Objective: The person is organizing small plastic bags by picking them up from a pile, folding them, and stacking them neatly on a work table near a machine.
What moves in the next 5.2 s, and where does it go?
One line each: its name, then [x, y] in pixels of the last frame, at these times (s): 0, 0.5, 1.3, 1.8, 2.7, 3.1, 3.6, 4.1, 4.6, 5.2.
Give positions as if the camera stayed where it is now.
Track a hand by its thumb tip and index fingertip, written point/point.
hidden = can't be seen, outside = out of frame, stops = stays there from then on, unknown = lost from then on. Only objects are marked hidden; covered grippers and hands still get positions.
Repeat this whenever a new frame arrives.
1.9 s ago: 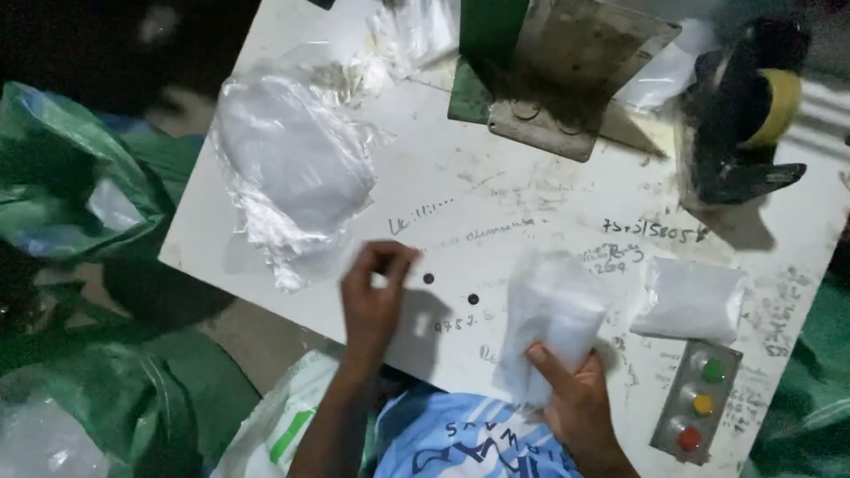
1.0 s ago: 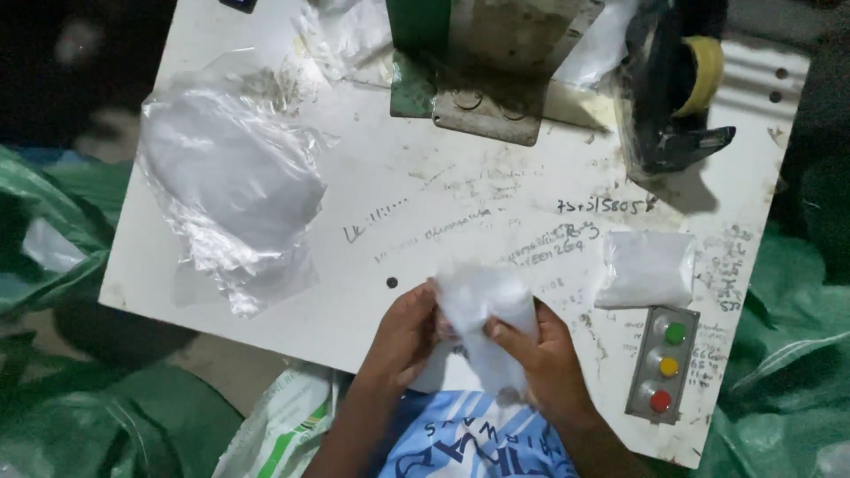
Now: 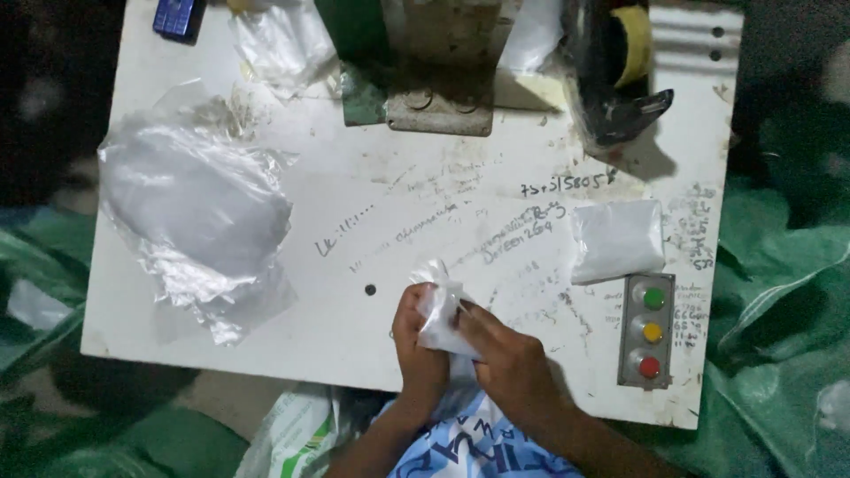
folded bundle of clear plastic bags: [449, 325] [468, 325] [500, 261] [475, 273] [488, 314] [483, 336] [485, 345] [490, 343] [455, 270] [469, 269]
single clear wrapper bag: [438, 312] [459, 312] hidden hidden hidden hidden hidden hidden hidden hidden
left hand: [437, 301]/[440, 299] [496, 314]/[485, 307] [486, 320]/[484, 267] [472, 332]/[464, 289] [477, 292]/[484, 283] [474, 316]/[460, 305] [472, 314]/[465, 310] [475, 322]/[469, 321] [477, 322]/[474, 320] [502, 312]/[497, 314]
right hand: [479, 359]/[454, 314] [483, 303]/[498, 276] [441, 362]/[426, 325] [493, 282]/[488, 235] [495, 340]/[525, 270] [486, 342]/[485, 293] [494, 330]/[496, 309] [521, 292]/[513, 270] [667, 93]/[679, 123] [507, 287]/[511, 318]

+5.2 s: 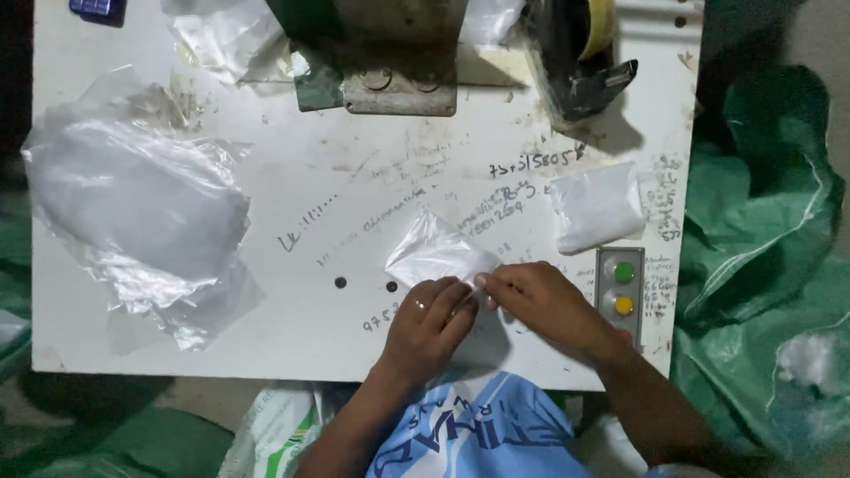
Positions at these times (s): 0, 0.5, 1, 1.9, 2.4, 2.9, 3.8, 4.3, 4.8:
folded bundle of clear plastic bags: [441, 259] [475, 286] [610, 212] hidden hidden hidden hidden hidden hidden
sealed packet of plastic bags: [598, 207] [598, 207] [589, 229] hidden hidden hidden hidden hidden hidden
stack of small clear plastic bags: [493, 23] [493, 23] [493, 23] [493, 23] [493, 23] outside [530, 138] [534, 233] [545, 283]
stack of small clear plastic bags: [223, 37] [223, 37] [223, 37] [223, 37] [223, 37] outside [297, 154] [383, 231] [383, 231]
left hand: [476, 301]/[472, 304] [456, 286]/[442, 264] [468, 301]/[462, 281] [460, 295]/[456, 282] [445, 230]/[434, 184] outside/[222, 32] [310, 187]/[279, 131] [518, 300]/[503, 269] [520, 317]/[503, 308]
right hand: [481, 276]/[485, 307] [483, 278]/[506, 283] [609, 220]/[604, 163] [849, 253]/outside [447, 263]/[455, 221] outside/[526, 2] [551, 194]/[566, 192] [555, 263]/[551, 286] [540, 340]/[616, 272]

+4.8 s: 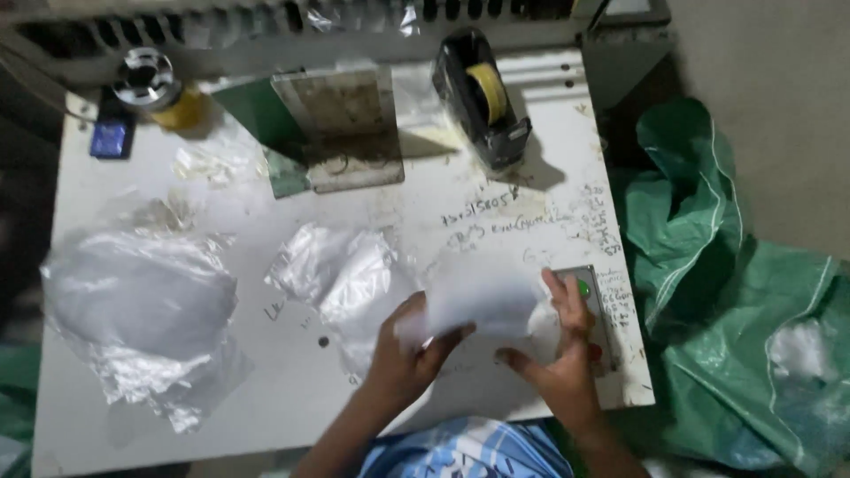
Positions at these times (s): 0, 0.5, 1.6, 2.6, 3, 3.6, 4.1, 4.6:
stack of small clear plastic bags: [481, 295] [437, 404] [434, 346] [402, 352] [407, 364] [452, 331] [499, 280] [495, 280]
left hand: [464, 327]/[451, 324] [418, 423]/[385, 470] [276, 342]/[281, 340] [376, 358]/[375, 359] [381, 329]/[392, 348] [483, 346]/[481, 354] [481, 337]/[487, 302] [483, 348]/[477, 305]
right hand: [499, 353]/[549, 279] [493, 363]/[492, 325] [440, 363]/[442, 366] [414, 361]/[412, 346] [435, 387]/[401, 349] [479, 369]/[472, 387] [527, 298]/[535, 268] [534, 242]/[540, 218]

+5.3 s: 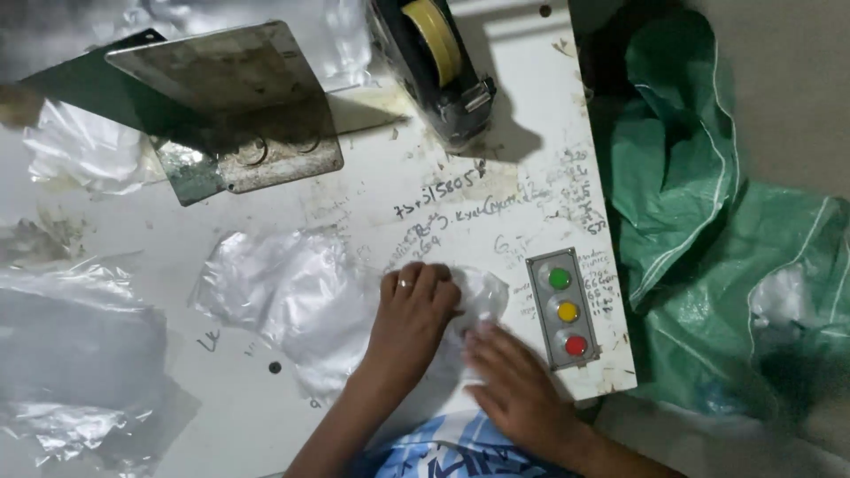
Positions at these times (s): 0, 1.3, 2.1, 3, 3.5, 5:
stack of small clear plastic bags: [465, 319] [426, 318] [436, 306] [507, 250] [496, 257] [496, 257]
stack of small clear plastic bags: [292, 303] [292, 303] [292, 303] [292, 303] [296, 307] [374, 409]
left hand: [453, 303]/[448, 296] [424, 370]/[421, 374] [456, 342]/[452, 362] [332, 352]/[328, 350] [285, 303]/[209, 304] [340, 423]/[345, 389]
right hand: [465, 391]/[462, 351] [526, 116]/[537, 115] [519, 169]/[540, 208] [532, 293]/[504, 278] [372, 418]/[341, 367] [368, 436]/[385, 360]

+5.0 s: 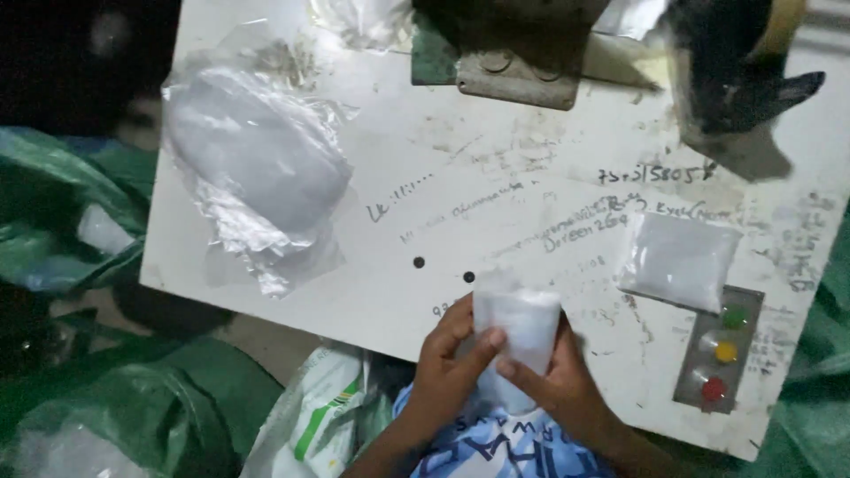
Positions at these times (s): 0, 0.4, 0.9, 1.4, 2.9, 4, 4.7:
stack of small clear plastic bags: [515, 339] [562, 327] [580, 324] [568, 321] [574, 331] [517, 284] [514, 301]
single clear wrapper bag: hidden [280, 172] [326, 211] [352, 266] [507, 299] hidden hidden
left hand: [496, 333]/[502, 307] [331, 204]/[310, 199] [361, 228]/[363, 225] [386, 325]/[351, 291] [515, 299]/[510, 295] [492, 294]/[484, 275] [489, 291]/[486, 284]
right hand: [499, 358]/[523, 305] [539, 336]/[537, 314] [557, 327]/[563, 300] [553, 325]/[561, 303] [535, 317]/[535, 271] [516, 288]/[512, 264] [505, 370]/[496, 342]

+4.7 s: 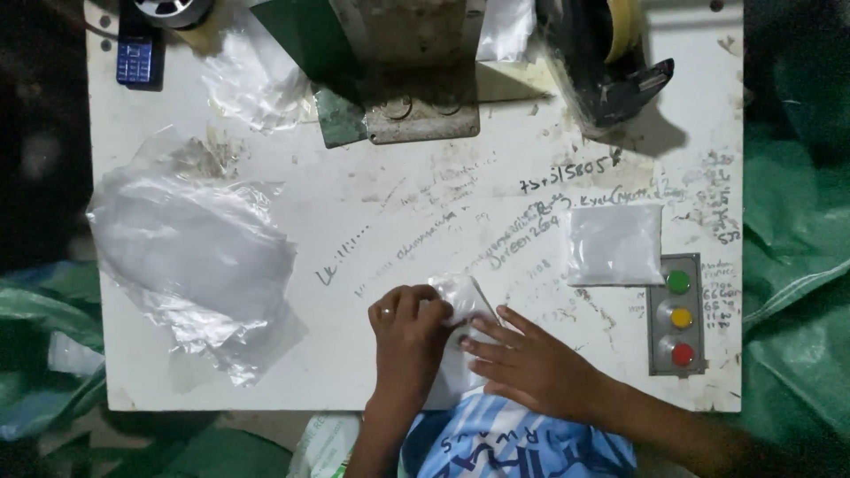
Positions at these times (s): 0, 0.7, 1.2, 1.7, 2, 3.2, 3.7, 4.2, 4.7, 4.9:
stack of small clear plastic bags: [614, 243] [614, 243] [614, 243] [614, 243] [614, 243] [614, 243] [614, 243] [614, 243] [627, 284] outside
stack of small clear plastic bags: [458, 332] [460, 331] [480, 366] [483, 362] [483, 369] [463, 314] [518, 324] [505, 333] [620, 261] outside
left hand: [450, 317]/[442, 313] [444, 320]/[443, 310] [462, 340]/[450, 323] [461, 328]/[449, 320] [465, 349]/[458, 344] [484, 346]/[477, 352] [510, 345]/[506, 350] [478, 337]/[463, 312] [476, 334]/[468, 314] [475, 329]/[466, 311]
right hand: [483, 390]/[468, 366] [480, 380]/[466, 358] [484, 353]/[470, 318] [482, 325]/[480, 306] [487, 340]/[491, 325] [637, 186]/[630, 215] [520, 322]/[565, 340] [509, 331]/[519, 296] [616, 269]/[639, 255] outside

